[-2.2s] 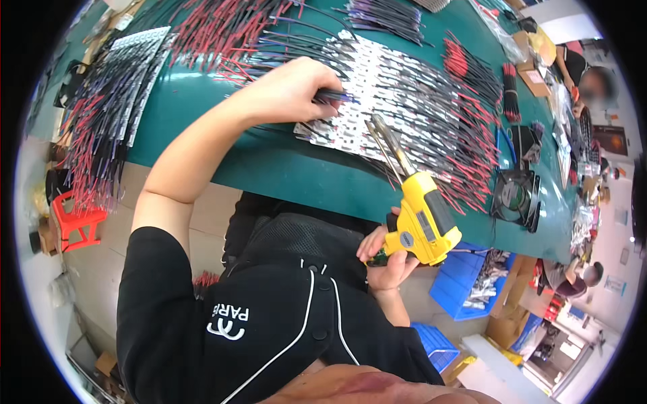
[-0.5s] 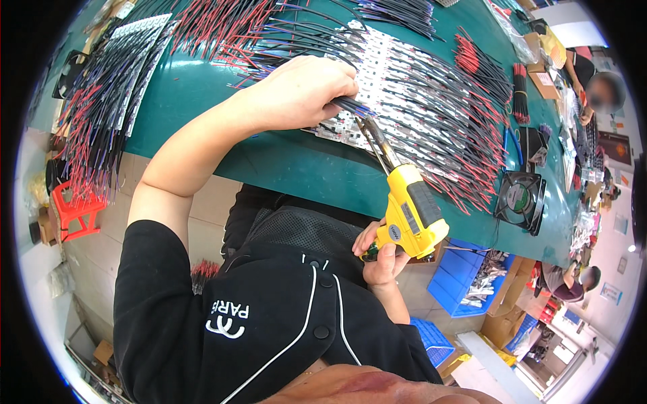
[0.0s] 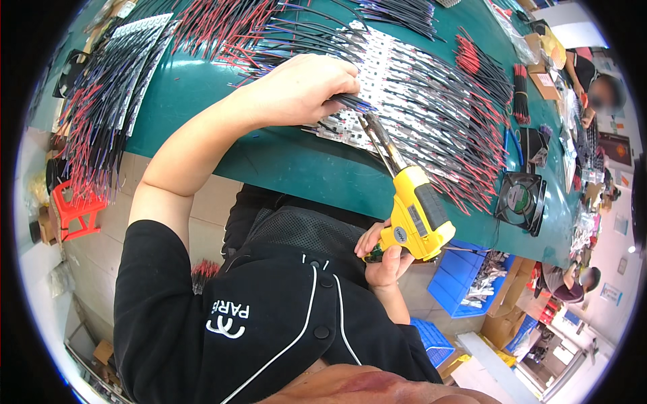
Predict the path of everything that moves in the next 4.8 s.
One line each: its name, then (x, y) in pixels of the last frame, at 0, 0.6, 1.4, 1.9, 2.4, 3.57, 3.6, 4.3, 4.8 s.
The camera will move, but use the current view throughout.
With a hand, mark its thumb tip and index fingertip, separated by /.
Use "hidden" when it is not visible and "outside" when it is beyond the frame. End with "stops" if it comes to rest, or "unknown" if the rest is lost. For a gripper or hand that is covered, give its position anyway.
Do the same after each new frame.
yellow soldering gun: (416, 209) (412, 206) (415, 207) (424, 211) (444, 222) (417, 214) (417, 214) (410, 213) (426, 221)
bunch of black wires with purple tips: (346, 100) (346, 99) (346, 98) (342, 93) (324, 91) (342, 96) (343, 96) (344, 100) (345, 101)
left hand: (335, 104)/(350, 89) (333, 102)/(350, 88) (333, 104)/(350, 89) (338, 99)/(348, 87) (329, 94)/(342, 75) (333, 118)/(330, 106) stops
right hand: (393, 248)/(388, 217) (390, 246)/(383, 220) (394, 244)/(390, 205) (399, 250)/(394, 211) (421, 260)/(412, 215) (397, 254)/(389, 225) (397, 254)/(389, 225) (389, 253)/(387, 217) (402, 262)/(402, 215)

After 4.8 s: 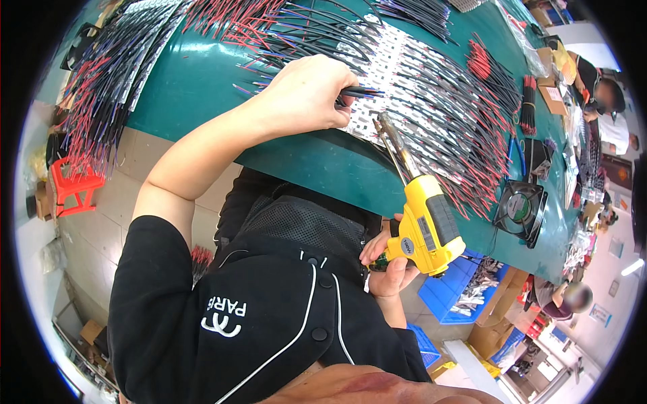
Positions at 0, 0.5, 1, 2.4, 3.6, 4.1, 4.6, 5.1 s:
yellow soldering gun: (426, 220) (414, 218) (415, 215) (416, 213) (433, 230) (425, 231) (419, 230) (413, 226)
bunch of black wires with purple tips: (353, 92) (353, 93) (356, 97) (354, 95) (321, 98) (326, 118) (343, 98) (352, 100)
left hand: (339, 110)/(337, 96) (341, 109)/(344, 91) (342, 112)/(346, 93) (339, 114)/(342, 93) (326, 101)/(337, 87) (329, 126)/(338, 109) (334, 118)/(334, 101) (337, 114)/(344, 95)
right hand: (398, 260)/(401, 212) (388, 258)/(385, 229) (388, 252)/(386, 218) (389, 253)/(386, 222) (404, 267)/(406, 218) (398, 269)/(400, 219) (391, 268)/(394, 223) (384, 268)/(382, 235)

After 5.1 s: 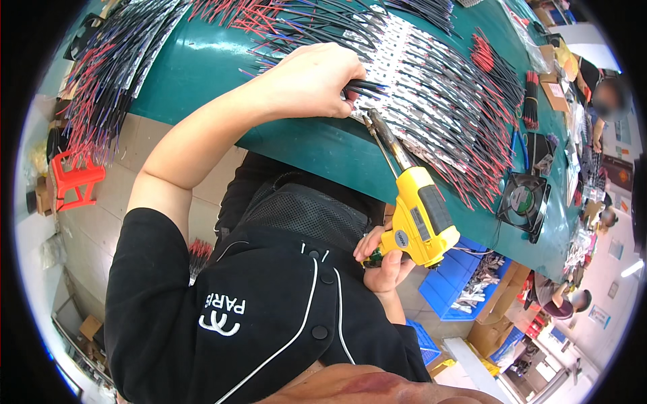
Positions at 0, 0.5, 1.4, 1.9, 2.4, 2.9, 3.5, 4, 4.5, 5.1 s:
yellow soldering gun: (420, 212) (412, 209) (412, 214) (434, 224) (450, 222) (492, 233) (501, 253) (499, 260) (503, 258) (505, 258)
bunch of black wires with purple tips: (359, 86) (360, 90) (358, 91) (359, 95) (342, 91) (338, 46) (312, 21) (294, 5) (446, 92) (423, 74)
white circuit board panel with attached wires: (401, 83) (401, 83) (401, 83) (401, 83) (401, 83) (401, 83) (425, 94) (442, 111) (442, 111) (420, 96)
left hand: (344, 99)/(350, 81) (344, 102)/(346, 88) (346, 101)/(354, 84) (345, 105)/(351, 88) (343, 100)/(348, 84) (353, 64)/(360, 42) (394, 121)/(412, 100) (321, 24)/outside (441, 105)/(457, 75) (409, 92)/(416, 76)
right hand: (391, 254)/(388, 222) (387, 249)/(385, 215) (386, 253)/(383, 224) (406, 261)/(402, 211) (426, 254)/(416, 209) (473, 261)/(467, 214) (482, 273)/(480, 233) (482, 277)/(481, 240) (483, 277)/(485, 237) (487, 275)/(488, 237)

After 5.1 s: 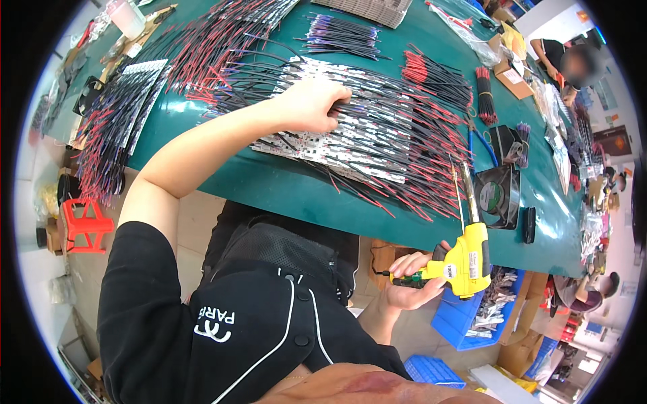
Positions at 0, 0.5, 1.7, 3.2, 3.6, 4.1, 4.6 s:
yellow soldering gun: (468, 259) (467, 260) (467, 258) (465, 246) (463, 246) (480, 182) (432, 74)
bunch of black wires with purple tips: (341, 101) hidden (274, 49) (314, 71) (298, 53) (342, 39) (317, 54)
black wire with red tips: hidden (363, 62) (259, 24) hidden hidden hidden hidden
left hand: (330, 121)/(337, 105) (331, 95)/(351, 56) (286, 36)/(280, 35) (322, 57)/(312, 54) (305, 55)/(297, 48) (350, 54)/(344, 45) (321, 60)/(316, 55)
right hand: (448, 281)/(445, 241) (448, 281)/(444, 243) (448, 279)/(444, 242) (448, 269)/(443, 229) (445, 270)/(440, 229) (468, 218)/(448, 174) (427, 102)/(407, 86)

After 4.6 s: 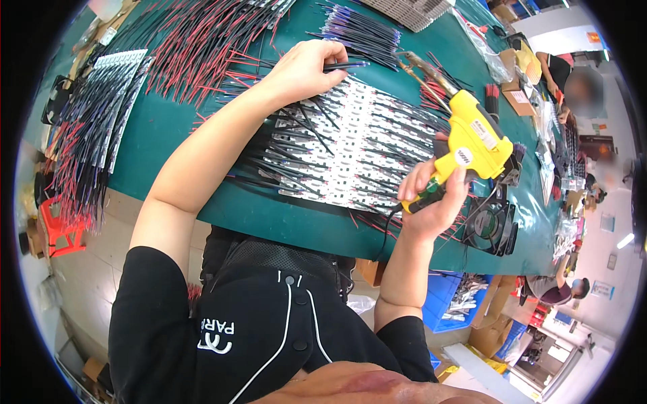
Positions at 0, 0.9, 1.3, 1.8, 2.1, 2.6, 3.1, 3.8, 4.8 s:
yellow soldering gun: (472, 135) (432, 150) (423, 146) (419, 146) (418, 151) (415, 149) (444, 156) (439, 177) (410, 162)
bunch of black wires with purple tips: (339, 66) (349, 62) (351, 62) (351, 62) (352, 62) (354, 65) (354, 67) (342, 76) (350, 71)
left hand: (343, 73)/(337, 66) (345, 81)/(337, 73) (344, 84)/(338, 75) (343, 84)/(336, 76) (342, 82)/(338, 74) (344, 83)/(341, 73) (343, 83)/(341, 74) (343, 79)/(346, 68) (341, 92)/(335, 82)
right hand: (463, 167)/(443, 136) (416, 184)/(406, 166) (415, 178)/(399, 165) (403, 179)/(392, 160) (407, 184)/(397, 167) (393, 186)/(396, 168) (433, 187)/(418, 161) (426, 209)/(413, 177) (393, 197)/(383, 184)

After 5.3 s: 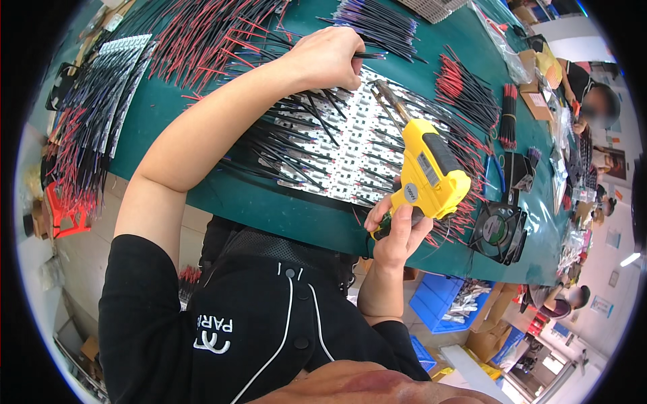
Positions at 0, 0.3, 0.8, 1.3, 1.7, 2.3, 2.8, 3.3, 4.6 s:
yellow soldering gun: (429, 168) (420, 164) (421, 164) (444, 180) (448, 189) (444, 182) (439, 179) (425, 167) (441, 186)
bunch of black wires with purple tips: (362, 56) (362, 56) (363, 58) (360, 58) (374, 21) (355, 61) (352, 61) (350, 59) (361, 49)
left hand: (351, 79)/(345, 68) (352, 80)/(346, 69) (350, 80)/(347, 69) (356, 76)/(348, 66) (370, 26)/(367, 18) (344, 72)/(340, 65) (352, 75)/(352, 64) (349, 77)/(345, 67) (361, 65)/(354, 47)
right hand: (402, 204)/(399, 184) (393, 202)/(396, 183) (397, 201)/(396, 180) (426, 214)/(417, 178) (430, 223)/(419, 183) (426, 215)/(416, 177) (421, 215)/(414, 177) (402, 203)/(399, 177) (415, 220)/(412, 185)

